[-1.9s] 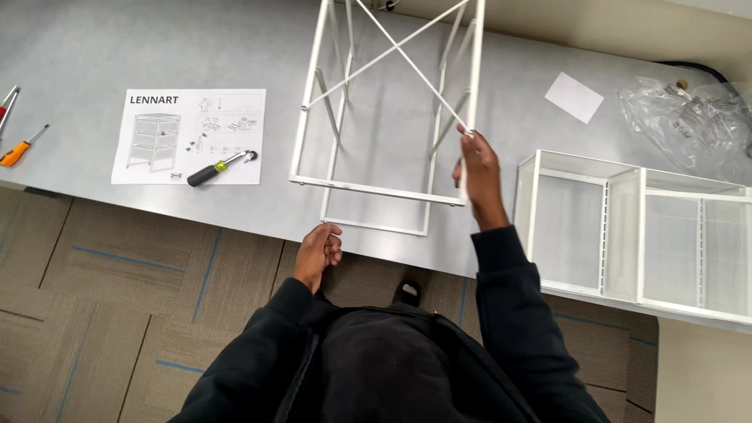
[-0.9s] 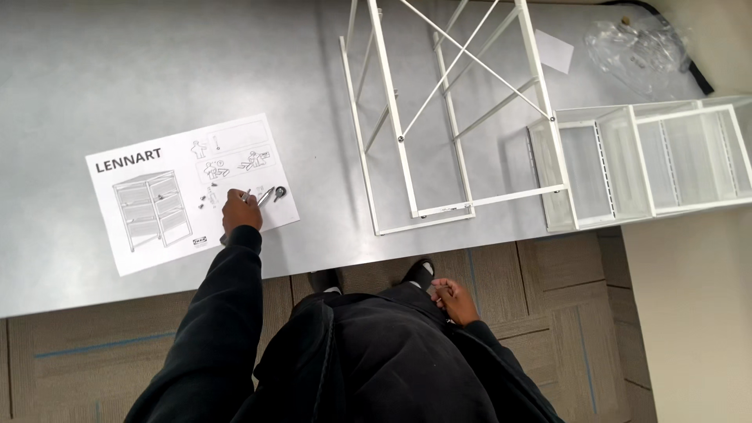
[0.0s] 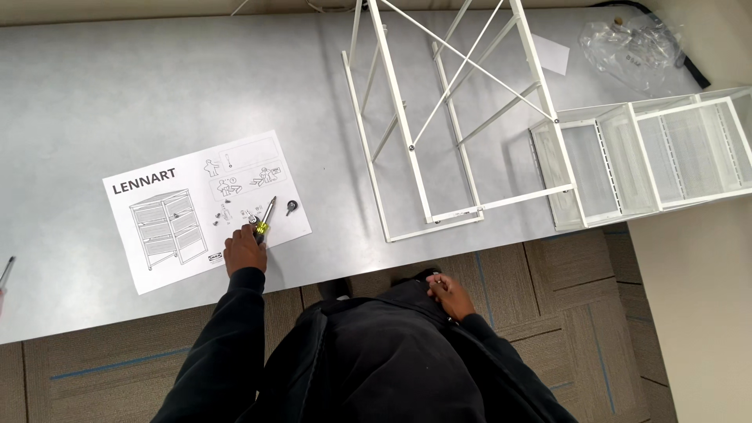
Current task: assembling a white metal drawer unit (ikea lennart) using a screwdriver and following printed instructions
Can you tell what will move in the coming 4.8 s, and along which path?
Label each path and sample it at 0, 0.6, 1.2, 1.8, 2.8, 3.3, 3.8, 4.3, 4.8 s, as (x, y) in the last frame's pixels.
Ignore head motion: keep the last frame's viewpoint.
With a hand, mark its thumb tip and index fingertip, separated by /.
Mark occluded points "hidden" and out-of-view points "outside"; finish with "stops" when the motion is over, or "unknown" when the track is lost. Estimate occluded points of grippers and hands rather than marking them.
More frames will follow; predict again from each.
black and yellow-green screwdriver: (260, 230) (308, 218) (456, 137) (487, 90) (503, 86) (501, 87) (471, 96) (478, 94) (469, 97)
left hand: (262, 244)/(252, 230) (324, 234)/(306, 208) (379, 187)/(359, 155) (381, 159)/(381, 143) (422, 119)/(419, 95) (450, 95)/(458, 55) (429, 93)/(453, 64) (435, 98)/(462, 74) (453, 89)/(441, 67)
right hand: (431, 283)/(427, 279) (378, 263)/(371, 243) (498, 126)/(500, 101) (463, 86)/(454, 57) (458, 94)/(437, 58) (440, 82)/(408, 67) (419, 104)/(396, 86) (427, 104)/(408, 69) (419, 94)/(391, 77)

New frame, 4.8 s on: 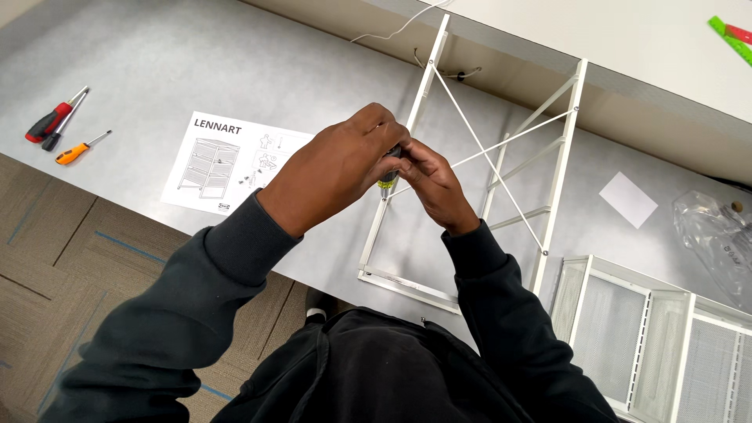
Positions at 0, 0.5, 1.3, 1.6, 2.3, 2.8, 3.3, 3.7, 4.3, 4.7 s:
left hand: (399, 165)/(399, 143) (390, 178)/(402, 158) (393, 164)/(408, 143) (364, 153)/(381, 149) (350, 141)/(388, 156) (364, 150)/(383, 159) (396, 157)/(397, 137) (362, 122)/(407, 94) (407, 147)/(407, 127) (385, 108)/(375, 111)
right hand: (401, 160)/(385, 137) (390, 187)/(381, 156) (369, 187)/(365, 152) (363, 181)/(362, 163) (368, 177)/(375, 173) (369, 180)/(371, 169) (367, 183)/(372, 174) (368, 186)/(371, 171) (369, 186)/(374, 177) (377, 178)/(373, 167)

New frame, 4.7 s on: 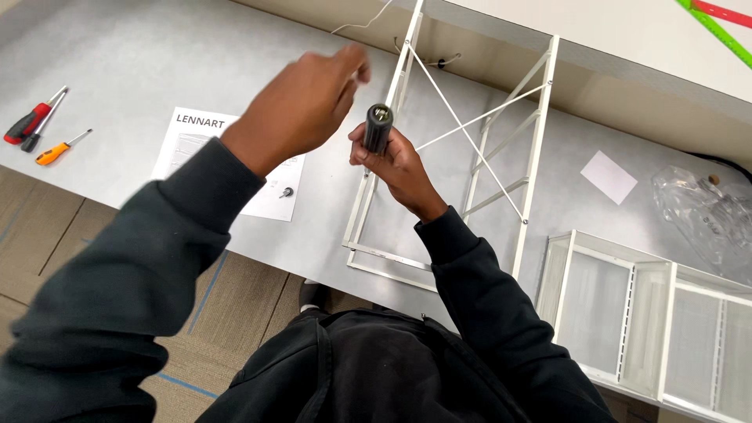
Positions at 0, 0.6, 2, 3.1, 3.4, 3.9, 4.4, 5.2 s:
black and yellow-green screwdriver: (376, 136) (419, 163) (432, 247) (427, 243) (432, 244) (430, 240) (424, 244) (599, 269)
black caster wheel: (252, 187) (252, 187) hidden hidden hidden (180, 181) stops
black caster wheel: (287, 192) (287, 192) (287, 192) (292, 194) (244, 195) (182, 182) (184, 164) (184, 164)
left hand: (360, 81)/(351, 86) (373, 175)/(374, 166) (271, 190)/(264, 177) (302, 208)/(307, 198) (256, 203)/(258, 197) (187, 188)/(186, 177) (265, 227)/(266, 208) (394, 273)/(408, 250)
right hand: (356, 152)/(352, 143) (395, 165)/(401, 147) (433, 239)/(437, 233) (423, 232)/(432, 229) (425, 233)/(435, 233) (422, 228)/(433, 229) (425, 235)/(434, 230) (606, 263)/(615, 256)

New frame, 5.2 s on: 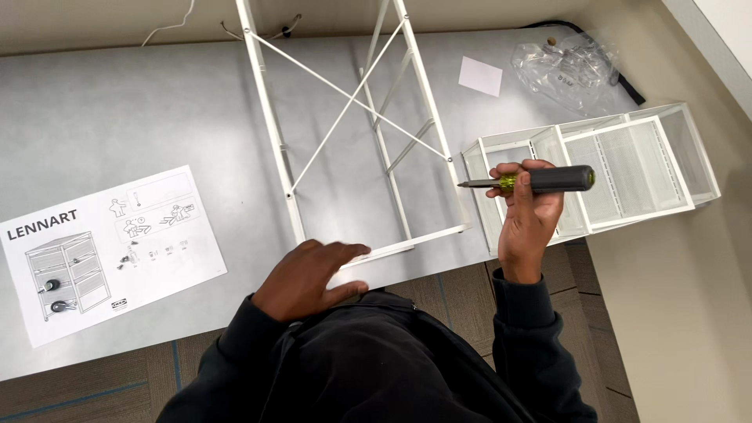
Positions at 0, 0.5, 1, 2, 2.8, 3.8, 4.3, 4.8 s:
white metal drawer frame: (355, 129) (341, 140) stops
black and yellow-green screwdriver: (525, 181) (491, 159) (469, 160) (445, 167) hidden (460, 162) stops
small metal screw: (449, 160) (449, 160) (449, 160) hidden hidden hidden hidden (451, 188)
left hand: (366, 279)/(365, 249) (345, 265)/(336, 236) (448, 208)/(445, 181) (445, 156)/(448, 142) (468, 160)/(488, 135) (456, 116)/(501, 100) (453, 145)/(486, 145) (485, 150)/(492, 122)
right hand: (529, 174)/(531, 163) (483, 162)/(483, 145) (451, 172)/(447, 153) (426, 180)/(411, 157) (426, 185)/(413, 153) (436, 170)/(430, 173) (427, 173)/(422, 167) (434, 169)/(427, 177)

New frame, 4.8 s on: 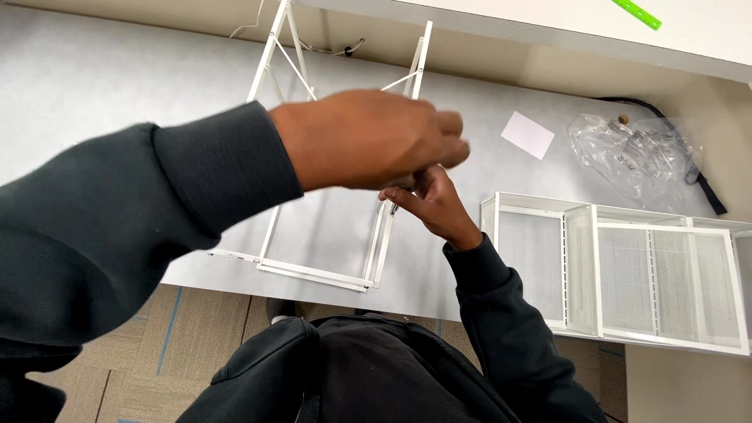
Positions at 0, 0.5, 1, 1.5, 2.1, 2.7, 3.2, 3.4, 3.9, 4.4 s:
white metal drawer frame: (333, 147) (333, 147) (333, 147) (333, 147) (333, 147) (333, 147) (333, 147) (333, 147) (329, 149) (364, 173)
black and yellow-green screwdriver: (403, 186) (399, 187) (420, 178) (411, 175) (426, 171) (400, 206) (391, 225) (396, 232) (415, 226) (443, 251)
left hand: (420, 180)/(432, 153) (442, 161)/(418, 137) (383, 210)/(387, 200) (388, 213)/(392, 201) (397, 212)/(389, 205) (159, 226)/(160, 226) (177, 241)/(176, 237) (163, 224)/(156, 223) (226, 175)/(259, 176) (305, 254)/(311, 270)
right hand: (386, 191)/(383, 198) (379, 195)/(382, 192) (398, 182)/(417, 164) (406, 187)/(407, 159) (437, 175)/(438, 145) (432, 188)/(408, 182) (422, 201)/(404, 200) (426, 209)/(409, 210) (438, 203)/(424, 199) (463, 222)/(444, 221)

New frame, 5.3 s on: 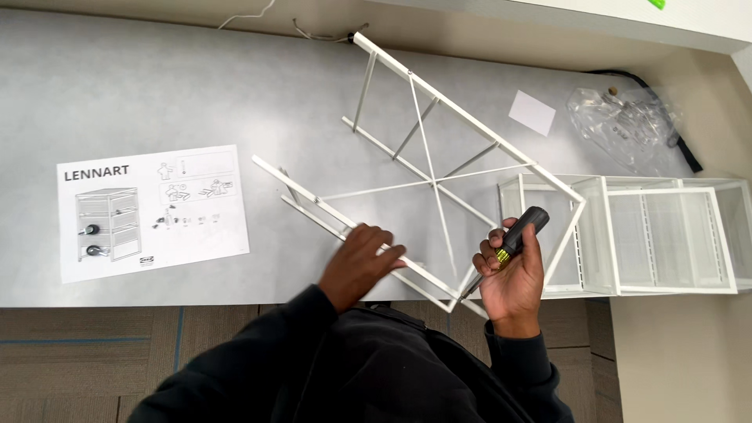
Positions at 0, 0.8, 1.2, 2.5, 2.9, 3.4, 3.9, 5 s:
black and yellow-green screwdriver: (506, 251) (352, 176) (349, 185) hidden (326, 197) (319, 187) (314, 185) (322, 193)
left hand: (404, 266)/(404, 251) (306, 190)/(314, 156) (336, 198)/(357, 164) (310, 189)/(337, 192) (319, 178)/(327, 169) (352, 132)/(340, 100) (308, 119)/(355, 90) (348, 161)/(340, 133)
right hand: (530, 227)/(506, 224) (338, 176)/(336, 173) (353, 186)/(346, 176) (316, 204)/(312, 198) (306, 206)/(320, 210) (305, 199)/(307, 191) (302, 202)/(301, 188) (307, 196)/(308, 185)

